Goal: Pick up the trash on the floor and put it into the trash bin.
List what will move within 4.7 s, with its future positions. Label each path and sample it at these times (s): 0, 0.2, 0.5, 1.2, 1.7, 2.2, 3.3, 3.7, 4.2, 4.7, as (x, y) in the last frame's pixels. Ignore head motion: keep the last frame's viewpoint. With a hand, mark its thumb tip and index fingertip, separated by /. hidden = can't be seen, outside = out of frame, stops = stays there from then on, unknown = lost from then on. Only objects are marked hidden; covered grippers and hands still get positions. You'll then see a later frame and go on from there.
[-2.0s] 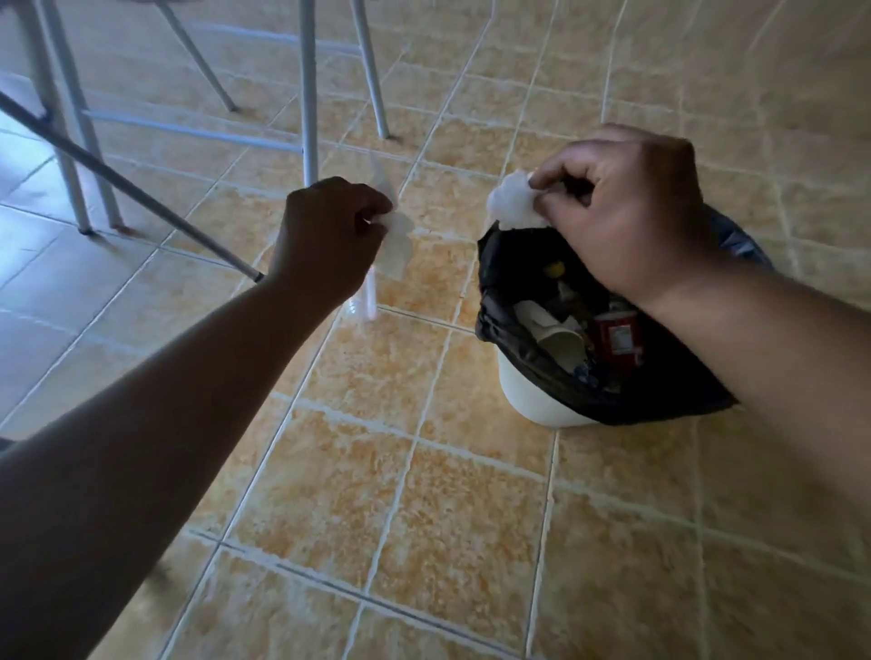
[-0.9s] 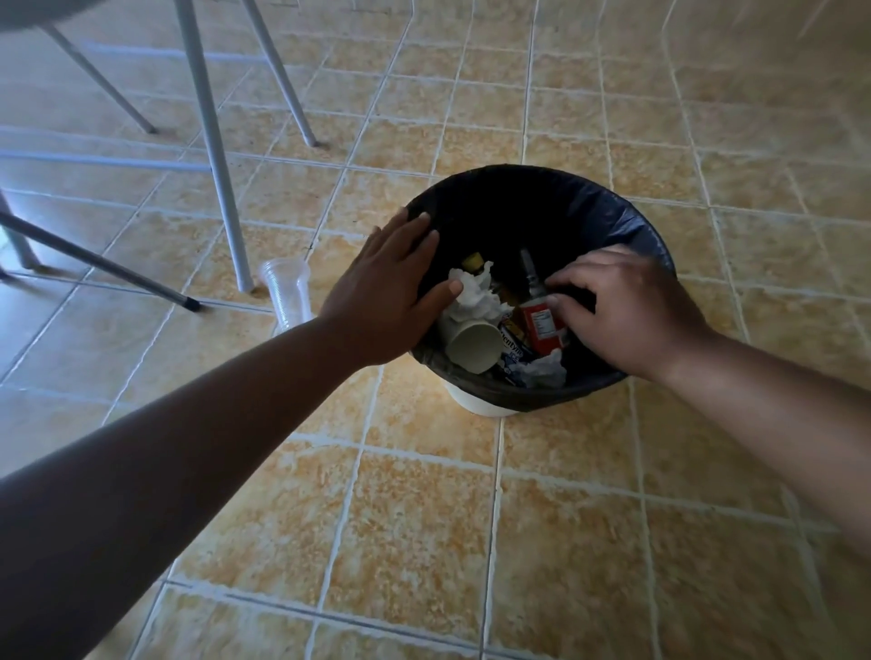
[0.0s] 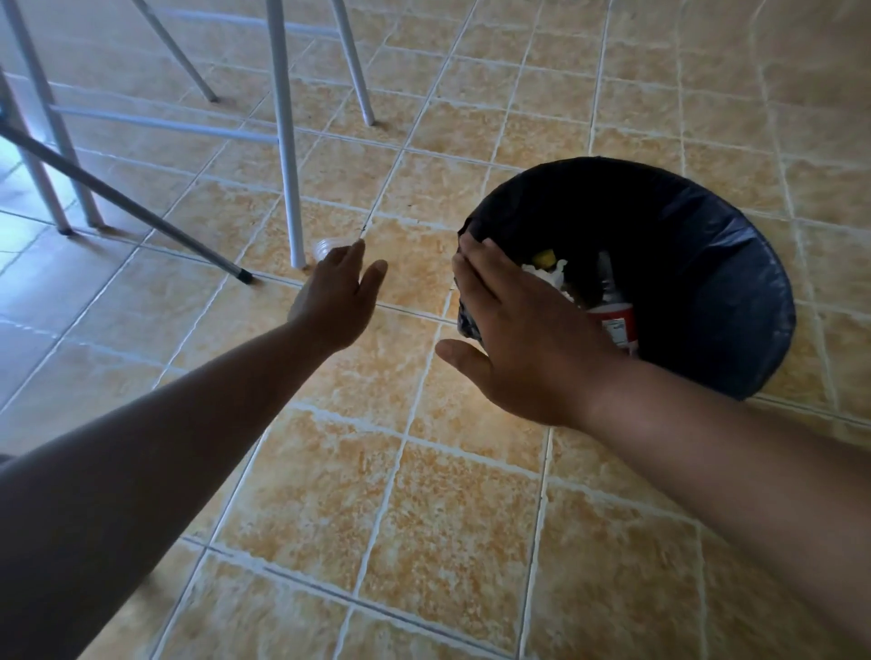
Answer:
trash bin with black liner: (629, 279) (629, 279) (629, 279) (629, 279) (629, 279) (629, 279) (629, 279) (629, 279) (617, 296) (620, 318)
crumpled white tissue: (547, 278) (547, 278) (547, 278) (547, 278) (547, 278) (547, 278) (547, 278) (547, 278) (551, 295) (544, 329)
small crumpled white tissue: (622, 387) (622, 387) (622, 387) (622, 387) (622, 387) (622, 387) (622, 387) (622, 387) (624, 396) (624, 437)
clear plastic cup: (328, 250) (328, 250) (328, 250) (339, 269) (346, 265) (399, 220) (592, 303) (612, 362) (607, 363) (604, 404)
left hand: (379, 261)/(359, 241) (350, 281)/(325, 269) (350, 301)/(312, 278) (357, 287)/(331, 310) (364, 295)/(336, 306) (404, 260)/(370, 246) (578, 300)/(538, 267) (504, 268)/(509, 226) (478, 253)/(477, 228) (465, 311)/(468, 276)
right hand: (437, 335)/(460, 245) (443, 338)/(458, 248) (443, 343)/(457, 249) (443, 345)/(457, 250) (444, 342)/(459, 250) (455, 317)/(479, 235) (705, 313)/(730, 264) (713, 315)/(747, 248) (761, 280)/(764, 256) (756, 321)/(766, 297)

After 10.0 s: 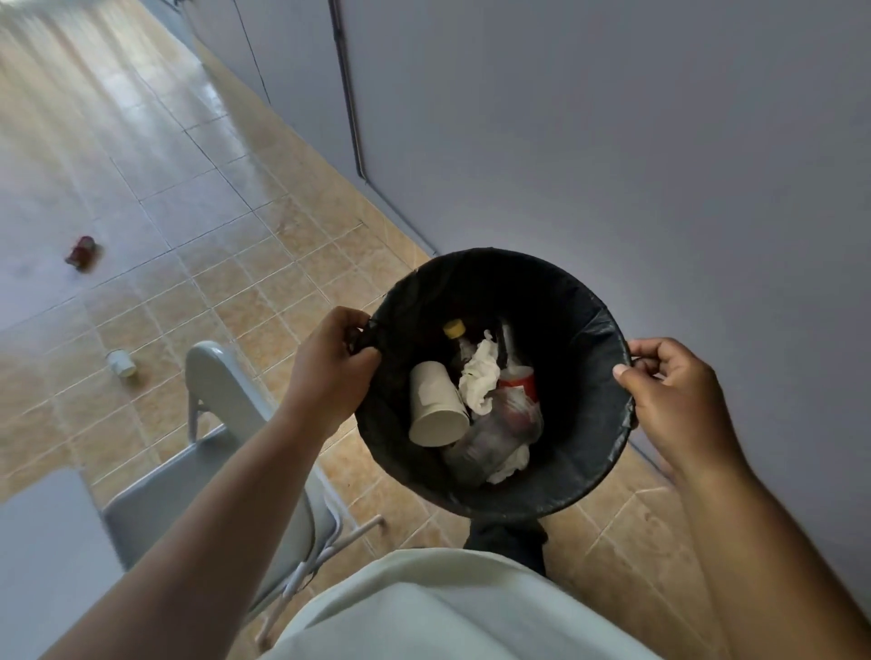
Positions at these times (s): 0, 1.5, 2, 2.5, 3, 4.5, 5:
trash bin with black liner: (494, 384) (242, 103) (178, 66) (86, 64) outside outside outside
crumpled white tissue: (479, 374) (235, 109) (167, 73) (78, 74) outside outside outside
small crumpled white tissue: (510, 464) (293, 150) (229, 98) (146, 85) (18, 91) outside (14, 380)
clear plastic cup: (491, 438) (268, 132) (203, 82) (117, 72) outside outside (1, 386)
left hand: (370, 353)/(373, 325) (146, 100)/(136, 80) (94, 70)/(78, 51) (5, 71)/outside outside outside outside
right hand: (615, 363)/(622, 350) (286, 40)/(280, 30) (196, 1)/outside (94, 1)/outside outside outside outside

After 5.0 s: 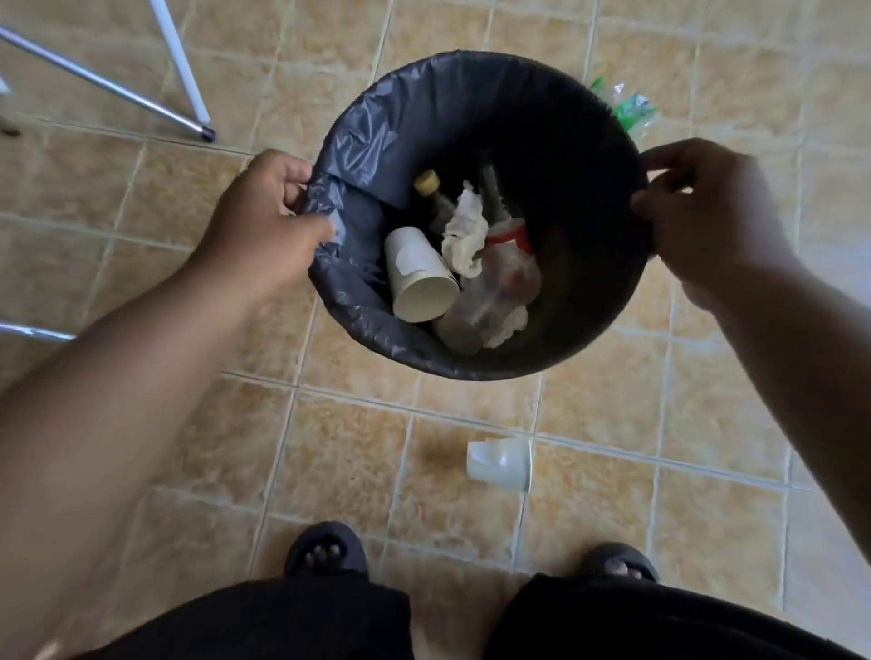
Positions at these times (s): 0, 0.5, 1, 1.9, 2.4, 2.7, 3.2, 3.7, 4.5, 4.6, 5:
trash bin with black liner: (479, 215) (460, 193) stops
crumpled white tissue: (464, 233) (447, 213) (440, 215) (437, 242) stops
small crumpled white tissue: (508, 325) (486, 290) stops
clear plastic cup: (487, 302) (470, 266) (463, 265) stops
white paper cup: (499, 463) (499, 463) (499, 463) (499, 463) (499, 463) (499, 463) (495, 465) (444, 425) (469, 193) (455, 211) (455, 211)
left hand: (335, 227)/(327, 183) (334, 189)/(333, 153) (365, 198)/(330, 139) (400, 203)/(342, 132) (399, 201)/(341, 129) (397, 201)/(338, 128) (397, 200)/(338, 128) (396, 196)/(341, 127) (390, 187)/(348, 128) stops
right hand: (643, 202)/(628, 169) (594, 175)/(578, 145) (586, 180)/(586, 118) (565, 180)/(586, 115) (474, 284)/(469, 248) (456, 460)/(439, 428) (501, 479)/(485, 425) (446, 440)/(427, 381) (481, 235)/(487, 154) (478, 238)/(487, 154) (514, 189)/(558, 117)

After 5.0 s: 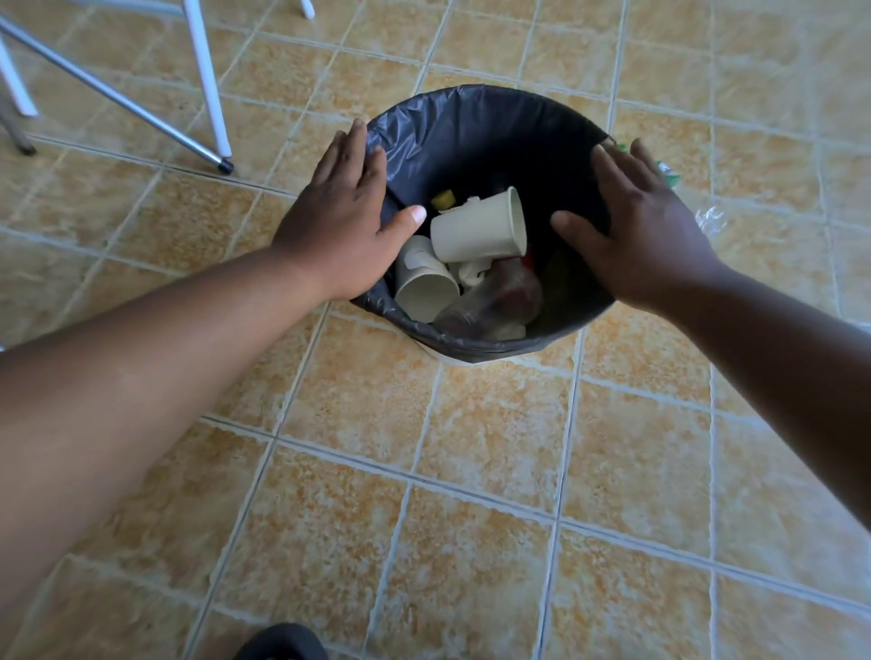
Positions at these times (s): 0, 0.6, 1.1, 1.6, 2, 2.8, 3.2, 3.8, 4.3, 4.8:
trash bin with black liner: (490, 223) (490, 223) (490, 223) (490, 223) (490, 223) (490, 223) (490, 223) (498, 224) (545, 188) (548, 183)
crumpled white tissue: (472, 272) (472, 272) (472, 272) (472, 272) (472, 272) (472, 272) (472, 272) (484, 271) (520, 230) (517, 220)
small crumpled white tissue: (508, 331) (508, 331) (508, 331) (508, 331) (508, 331) (508, 331) (508, 331) (515, 331) (551, 294) (544, 294)
clear plastic cup: (489, 302) (489, 302) (489, 302) (489, 302) (489, 302) (489, 302) (489, 302) (499, 304) (536, 264) (529, 262)
white paper cup: (479, 227) (479, 227) (479, 227) (479, 227) (479, 227) (479, 227) (479, 227) (495, 234) (536, 197) (536, 192)
crumpled bluish-white paper ball: (267, 264) (267, 264) (267, 264) (270, 266) (277, 271) (440, 150) (423, 236) (432, 213) (479, 166) (473, 161)
left hand: (416, 202)/(375, 140) (395, 182)/(371, 133) (279, 263)/(258, 244) (293, 303)/(297, 284) (289, 287)/(285, 275) (448, 190)/(451, 156) (415, 201)/(391, 132) (424, 201)/(385, 122) (475, 150)/(440, 82) (464, 155)/(440, 85)
right hand: (558, 211)/(606, 142) (554, 219)/(600, 141) (551, 223)/(597, 151) (553, 224)/(598, 151) (551, 226)/(595, 151) (555, 227)/(599, 145) (556, 227)/(600, 143) (576, 218)/(612, 149) (614, 180)/(661, 106) (628, 189)/(654, 117)

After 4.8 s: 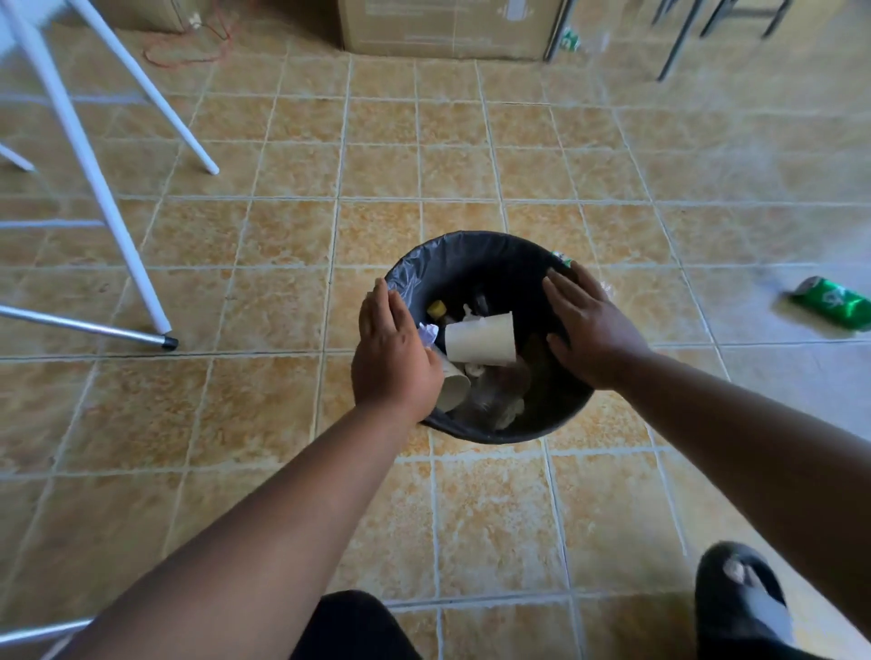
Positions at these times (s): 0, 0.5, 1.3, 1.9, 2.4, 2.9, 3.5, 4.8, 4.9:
small crumpled white tissue: (508, 412) (512, 409) (521, 395) (521, 395) (521, 395) (521, 395) (521, 395) hidden hidden
clear plastic cup: (490, 395) (509, 387) (519, 370) stops
white paper cup: (480, 339) (497, 335) (508, 319) stops
crumpled bluish-white paper ball: (427, 333) (441, 328) stops
clear plastic bottle with green label: (578, 271) (578, 271) (578, 271) (578, 271) (578, 271) (558, 254) (517, 289) (505, 358) (505, 358)
left hand: (422, 339)/(387, 287) (418, 351)/(384, 296) (454, 336)/(398, 291) (453, 337)/(395, 296) (454, 338)/(397, 294) (454, 337)/(397, 295) (449, 318)/(392, 278) (450, 326)/(395, 286) (444, 325)/(397, 286)
right hand: (550, 331)/(552, 274) (547, 342)/(550, 279) (537, 294)/(526, 235) (565, 242)/(553, 218) (580, 307)/(584, 279) (579, 286)/(581, 260) (587, 296)/(563, 267) (559, 278)/(551, 245) (562, 278)/(550, 245)

